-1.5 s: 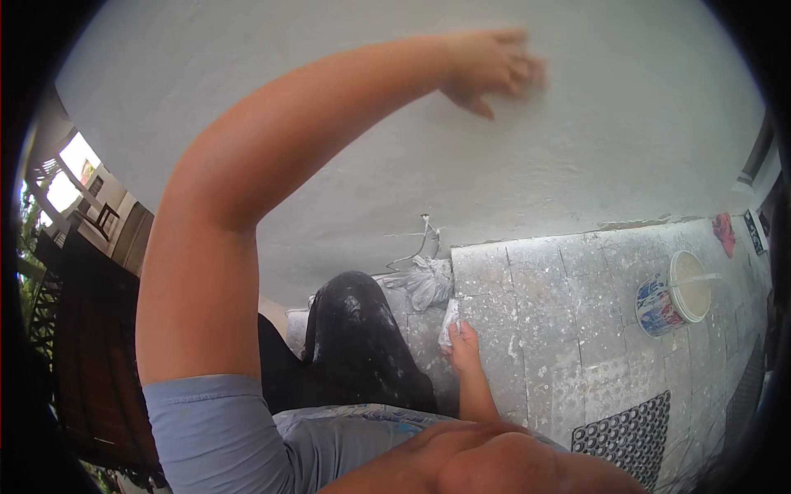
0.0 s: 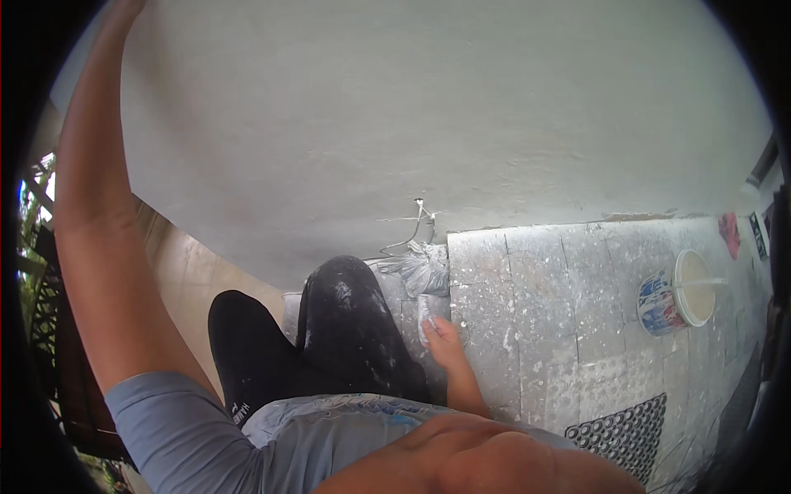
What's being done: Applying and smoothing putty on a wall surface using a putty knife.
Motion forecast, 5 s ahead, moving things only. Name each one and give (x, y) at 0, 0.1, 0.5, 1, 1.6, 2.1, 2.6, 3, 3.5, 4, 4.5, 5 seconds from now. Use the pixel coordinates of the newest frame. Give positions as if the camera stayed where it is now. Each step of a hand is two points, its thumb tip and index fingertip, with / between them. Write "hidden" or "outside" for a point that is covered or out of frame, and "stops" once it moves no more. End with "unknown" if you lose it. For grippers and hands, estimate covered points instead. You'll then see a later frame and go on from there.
folded white sandpaper: (428, 311) (415, 315) (417, 315) (415, 316) (428, 313) (450, 303) (444, 296) (405, 261) (340, 278) (349, 263) (373, 265) (332, 145)
right hand: (431, 319)/(427, 328) (419, 327)/(417, 335) (419, 327)/(416, 328) (417, 331)/(416, 335) (427, 330)/(427, 336) (456, 306)/(450, 308) (446, 297)/(444, 298) (409, 270)/(403, 262) (340, 284)/(339, 283) (347, 283)/(347, 282) (365, 274)/(363, 275) (351, 155)/(320, 134)

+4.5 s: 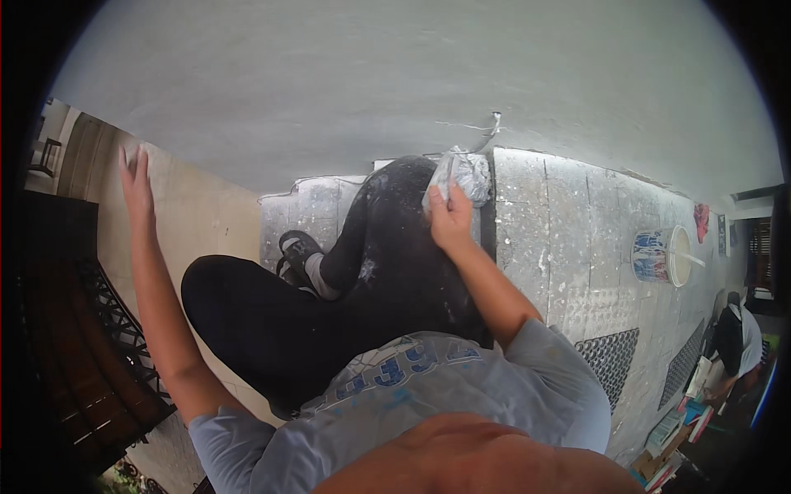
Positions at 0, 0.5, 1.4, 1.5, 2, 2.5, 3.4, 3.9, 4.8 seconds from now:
folded white sandpaper: (441, 178) (450, 32) (461, 35) (508, 29) (474, 27) (404, 41) (379, 56) (380, 56) (390, 50)
left hand: (142, 149)/(127, 148) (137, 138)/(132, 132) (157, 146)/(171, 142) (158, 146)/(171, 143) unknown
right hand: (432, 187)/(427, 188) (468, 51)/(443, 15) (479, 58)/(449, 24) (502, 56)/(492, 17) (474, 45)/(470, 15) (407, 73)/(394, 45) (377, 70)/(372, 40) (374, 76)/(371, 68) (382, 72)/(374, 61)

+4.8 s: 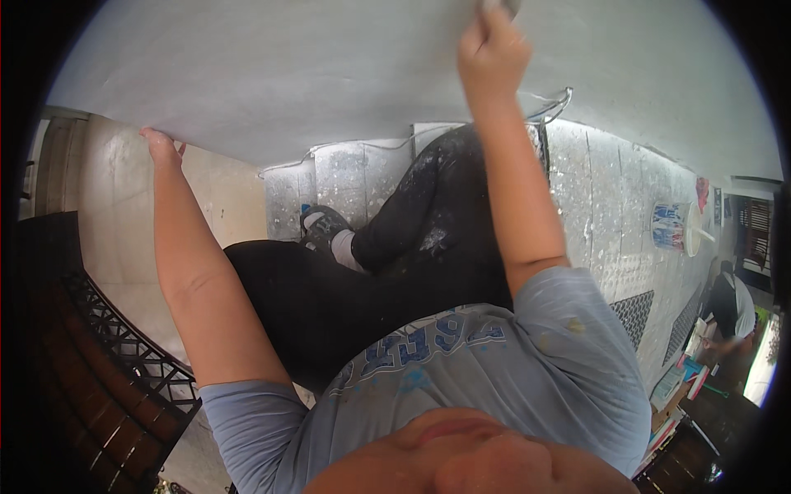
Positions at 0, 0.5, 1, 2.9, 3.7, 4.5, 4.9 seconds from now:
folded white sandpaper: (494, 5) outside outside outside outside hidden hidden
left hand: (143, 125)/(162, 116) (142, 128)/(162, 120) (142, 129)/(164, 118) (140, 124)/(160, 116) (137, 128)/(156, 125) outside/(150, 6) outside
right hand: (481, 28)/(472, 13) (486, 6)/outside outside (431, 21)/outside (458, 15)/outside (372, 188)/(365, 176) (370, 187)/(363, 174)

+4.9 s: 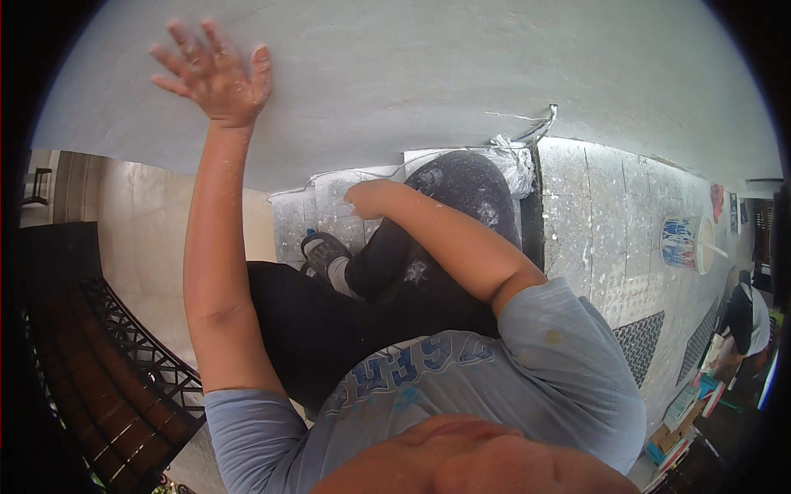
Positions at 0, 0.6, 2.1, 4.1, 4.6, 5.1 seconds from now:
left hand: (272, 46)/(208, 16) (448, 132)/(486, 126) (133, 127)/(122, 128) (154, 154)/(156, 166) (156, 151)/(161, 161) (156, 149)/(167, 160)
right hand: (360, 217)/(354, 204) (359, 210)/(354, 198) (364, 201)/(360, 199) (357, 214)/(360, 205) (381, 225)/(380, 217) (372, 225)/(368, 211)

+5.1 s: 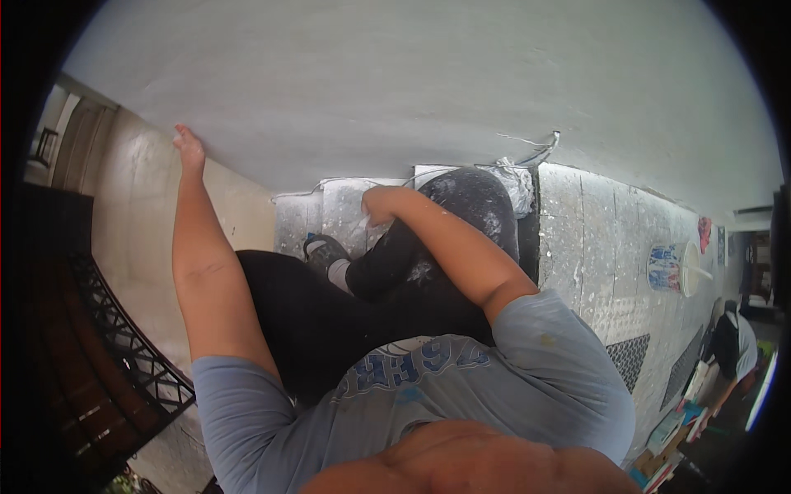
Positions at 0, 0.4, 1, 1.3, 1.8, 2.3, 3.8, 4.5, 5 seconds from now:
folded white sandpaper: (358, 226) (361, 213) (369, 221) (368, 223) (375, 183) (366, 164) (254, 166) (257, 143) (255, 145)
left hand: (180, 122)/(185, 138) (180, 119)/(181, 136) (229, 98)/(194, 120) (383, 117)/(339, 85) (368, 171)/(384, 146) (349, 178)/(358, 155) (250, 158)/(266, 161) (266, 136)/(257, 136) (263, 137)/(264, 133)
right hand: (379, 230)/(376, 217) (371, 218)/(367, 208) (382, 220)/(379, 212) (380, 219)/(380, 210) (364, 187)/(373, 185) (379, 152)/(358, 157) (283, 215)/(281, 187) (317, 189)/(314, 171) (321, 197)/(318, 178)

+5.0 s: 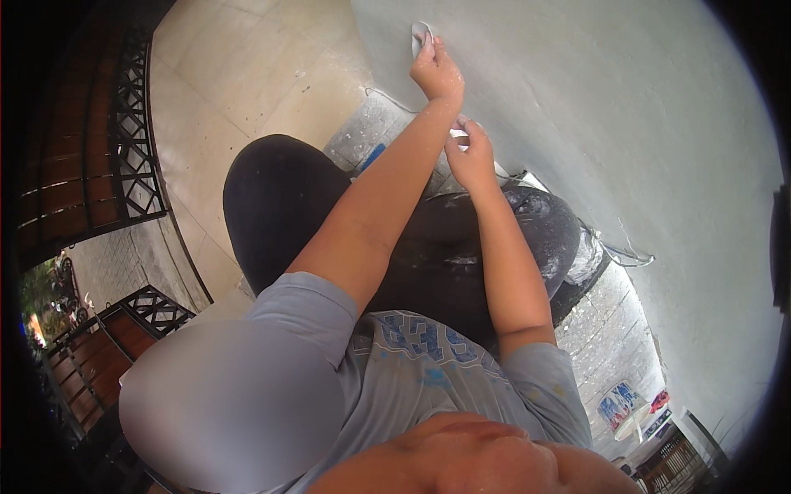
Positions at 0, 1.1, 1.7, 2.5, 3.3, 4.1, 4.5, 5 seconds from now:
folded white sandpaper: (421, 38) (432, 30) (430, 31) (428, 33) hidden (474, 40) (591, 157) (626, 158)
left hand: (437, 38)/(438, 35) (463, 29)/(463, 33) (473, 4)/(473, 1) (447, 24)/(451, 28) outside (492, 64)/(493, 54) (585, 175)/(597, 168) (623, 149)/(620, 144)
right hand: (448, 137)/(457, 117) (429, 179)/(436, 164) (429, 184)/(435, 173) (428, 187)/(432, 172) (425, 188)/(433, 171) (419, 189)/(419, 175) (417, 200)/(421, 185) (409, 182)/(419, 173)

